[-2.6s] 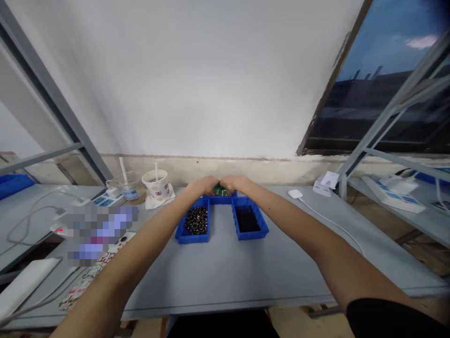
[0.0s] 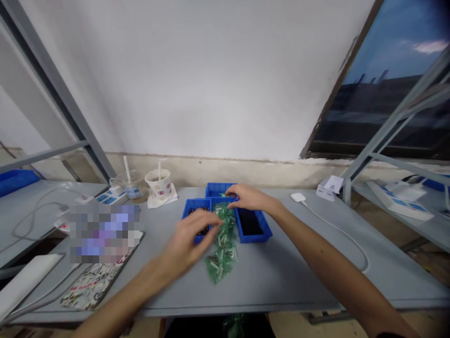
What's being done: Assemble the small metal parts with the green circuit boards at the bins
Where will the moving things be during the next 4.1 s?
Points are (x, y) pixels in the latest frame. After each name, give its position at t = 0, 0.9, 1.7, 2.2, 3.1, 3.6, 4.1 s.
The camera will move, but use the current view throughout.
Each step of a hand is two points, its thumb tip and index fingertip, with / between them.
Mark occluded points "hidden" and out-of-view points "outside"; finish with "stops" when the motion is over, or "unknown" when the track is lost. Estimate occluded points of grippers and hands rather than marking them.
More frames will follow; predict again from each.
left hand: (218, 234)/(227, 230) (230, 281)/(240, 276) (221, 273)/(224, 273) (214, 265)/(232, 268) (226, 223)/(230, 222) (210, 210)/(214, 211) (215, 213)/(217, 213)
right hand: (229, 208)/(226, 198) (234, 194)/(231, 194) (230, 193)/(227, 193) (231, 204)/(226, 203) (239, 201)/(232, 200) (232, 215)/(225, 217) (231, 218)/(227, 217)

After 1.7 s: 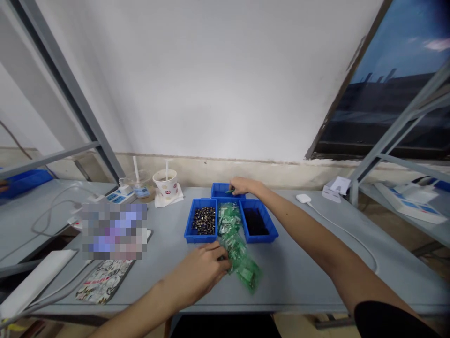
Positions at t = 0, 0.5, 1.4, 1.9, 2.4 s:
left hand: (228, 271)/(232, 272) (222, 263)/(239, 267) (233, 223)/(237, 222) (217, 210)/(221, 211) (222, 213)/(224, 213)
right hand: (236, 194)/(232, 193) (237, 204)/(232, 203) (246, 201)/(239, 200) (238, 215)/(232, 217) (237, 217)/(234, 217)

